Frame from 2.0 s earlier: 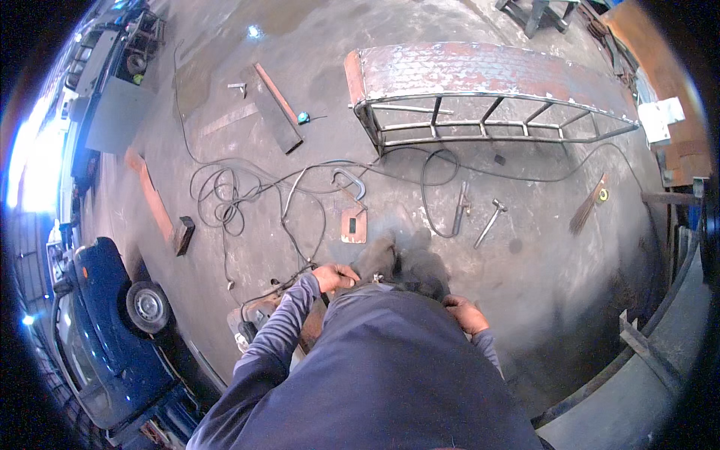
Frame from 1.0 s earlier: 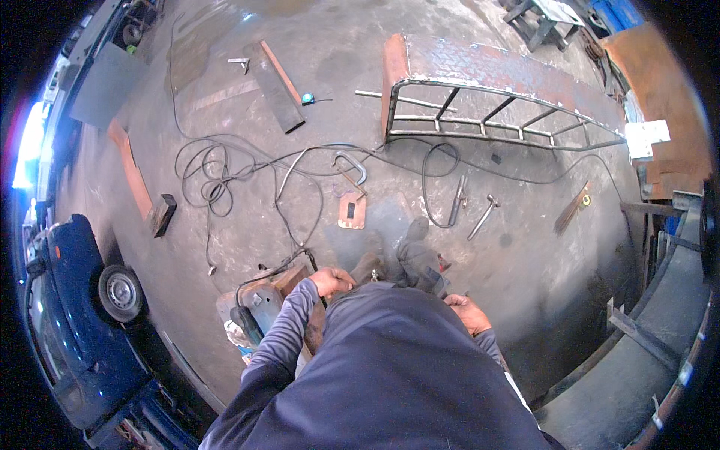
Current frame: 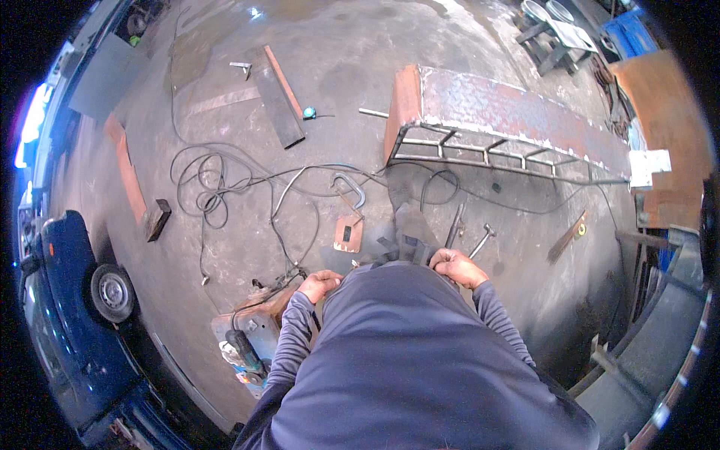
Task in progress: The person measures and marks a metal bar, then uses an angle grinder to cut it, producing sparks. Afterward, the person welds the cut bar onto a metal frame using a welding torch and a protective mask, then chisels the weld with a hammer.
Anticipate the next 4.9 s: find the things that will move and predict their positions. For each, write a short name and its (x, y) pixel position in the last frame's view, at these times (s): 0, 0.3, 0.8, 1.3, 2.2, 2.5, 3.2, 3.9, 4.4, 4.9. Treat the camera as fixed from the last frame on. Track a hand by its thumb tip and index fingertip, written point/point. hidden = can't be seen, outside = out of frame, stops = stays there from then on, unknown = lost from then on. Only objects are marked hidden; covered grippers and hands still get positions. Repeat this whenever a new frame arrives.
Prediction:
left hand: (338, 281)/(342, 278) (354, 264)/(356, 263) (360, 272)/(360, 272) (366, 276)/(367, 276) (359, 296)/(358, 295) (327, 340)/(328, 339) (308, 354)/(311, 352) (286, 344)/(288, 341) (307, 358)/(307, 357) (311, 361)/(311, 359)
right hand: (438, 270)/(432, 266) (455, 227)/(450, 228) (457, 211)/(453, 214) (457, 208)/(454, 212) (441, 207)/(440, 209) (431, 223)/(430, 224) (428, 295)/(426, 289) (420, 327)/(420, 322) (430, 308)/(431, 303) (411, 301)/(415, 294)

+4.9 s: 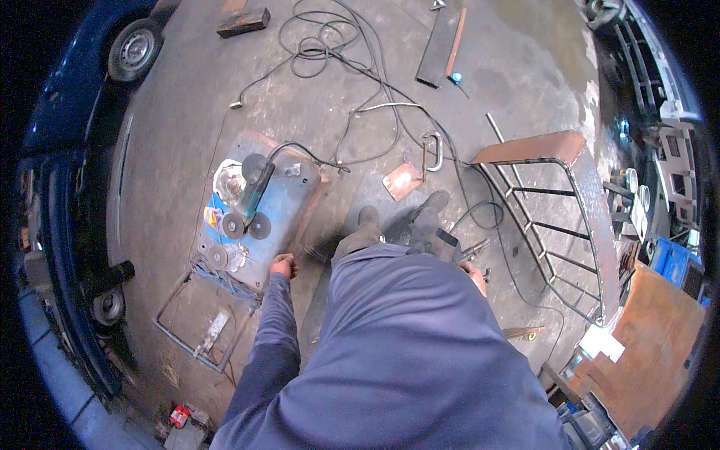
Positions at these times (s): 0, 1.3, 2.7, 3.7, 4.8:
left hand: (290, 255)/(291, 254) (380, 160)/(380, 158) (469, 24)/(468, 27) (503, 52)/(503, 55) (502, 14)/(493, 17)
right hand: (457, 268)/(457, 265) (555, 201)/(549, 198) (580, 69)/(575, 69) outside (432, 9)/(428, 10)

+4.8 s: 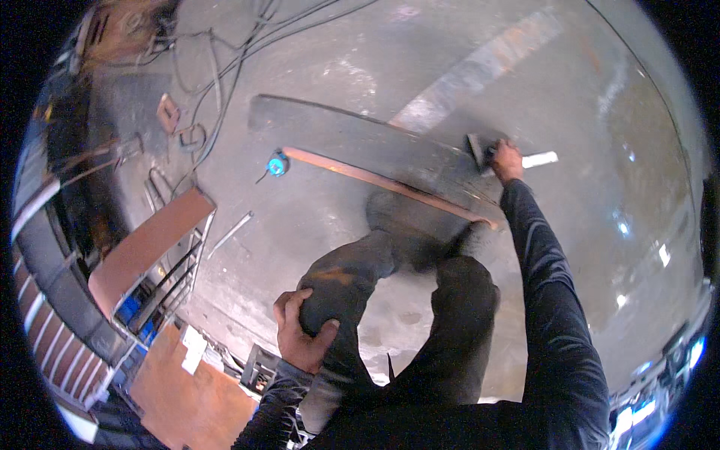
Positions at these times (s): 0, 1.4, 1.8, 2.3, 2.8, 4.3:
metal try square: (520, 162) (505, 219) outside outside (201, 446) (117, 301)
left hand: (331, 324)/(308, 292) (380, 342)/(358, 316) (417, 414)/(394, 375) outside/(230, 449) (185, 421)/(183, 414) (118, 309)/(115, 300)
right hand: (497, 154)/(499, 146) (490, 219)/(488, 206) outside outside outside (163, 359)/(163, 349)

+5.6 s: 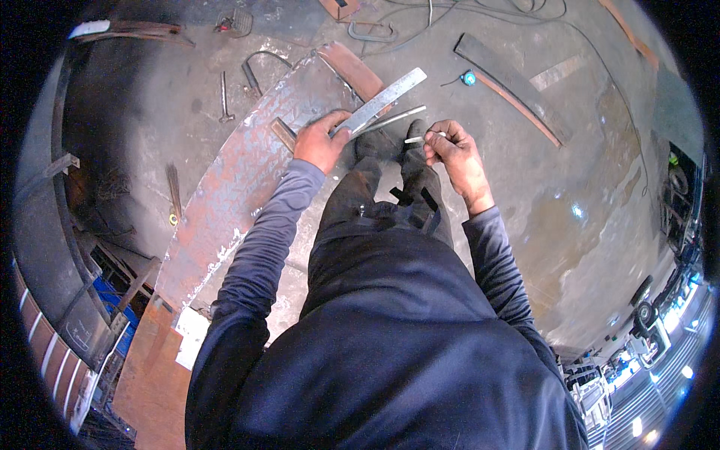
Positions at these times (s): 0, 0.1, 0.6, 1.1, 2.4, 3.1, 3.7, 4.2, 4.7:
metal try square: (364, 114) (365, 115) (366, 115) (367, 113) (367, 113) (368, 113) (368, 113) (366, 113) (284, 81)
white chalk stick: (416, 139) (416, 140) (417, 137) (405, 113) (400, 97) hidden hidden hidden (451, 176)
left hand: (348, 131)/(346, 116) (348, 131)/(348, 114) (349, 131)/(349, 115) (350, 130)/(349, 117) (350, 129)/(349, 115) (351, 129)/(351, 115) (352, 128)/(351, 115) (347, 127)/(346, 113) (271, 122)/(272, 103)
right hand: (432, 135)/(429, 136) (432, 137)/(429, 138) (432, 137)/(428, 136) (403, 116)/(401, 108) (405, 103)/(406, 97) (416, 102)/(414, 98) (405, 100)/(407, 96) (365, 165)/(364, 158) (468, 183)/(461, 177)

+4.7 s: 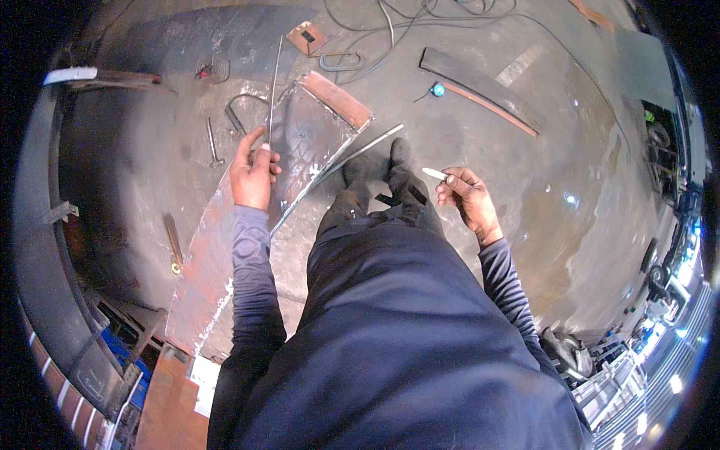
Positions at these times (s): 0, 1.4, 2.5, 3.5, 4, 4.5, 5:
metal try square: (272, 110) (534, 65) outside outside outside outside outside
white chalk stick: (435, 174) (530, 150) outside outside outside hidden hidden
left hand: (265, 148)/(264, 132) (526, 98)/(530, 97) outside outside outside outside unknown
right hand: (451, 177)/(444, 173) (539, 163)/(536, 152) outside outside outside outside unknown

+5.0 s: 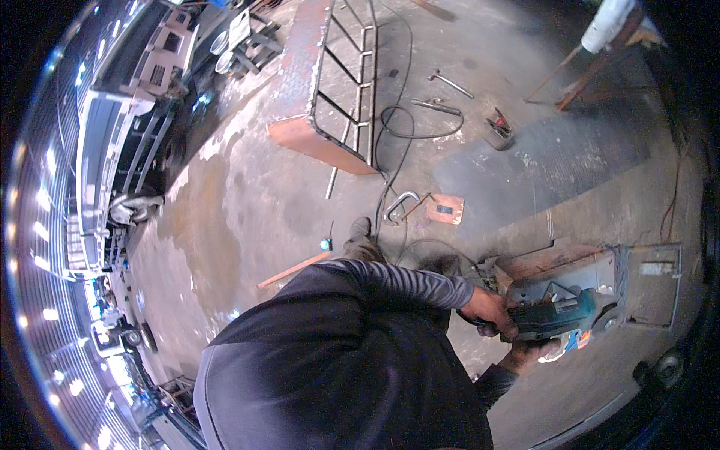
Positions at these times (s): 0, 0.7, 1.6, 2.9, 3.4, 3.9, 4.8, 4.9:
teal angle grinder: (548, 318) (476, 220) (326, 148) (237, 180) (195, 165) (192, 157) (183, 165) (186, 165)
left hand: (510, 337)/(510, 332) (205, 68)/(204, 48) (154, 92)/(156, 79) (113, 161)/(113, 152) (86, 170)/(89, 161) (95, 173)/(94, 156) (209, 186)/(233, 194) (215, 184)/(237, 196)
right hand: (562, 342)/(556, 305) (480, 256)/(501, 197) (307, 182)/(362, 125) (261, 201)/(289, 160) (211, 187)/(249, 155) (197, 176)/(238, 144) (213, 176)/(233, 166) (220, 176)/(239, 168)

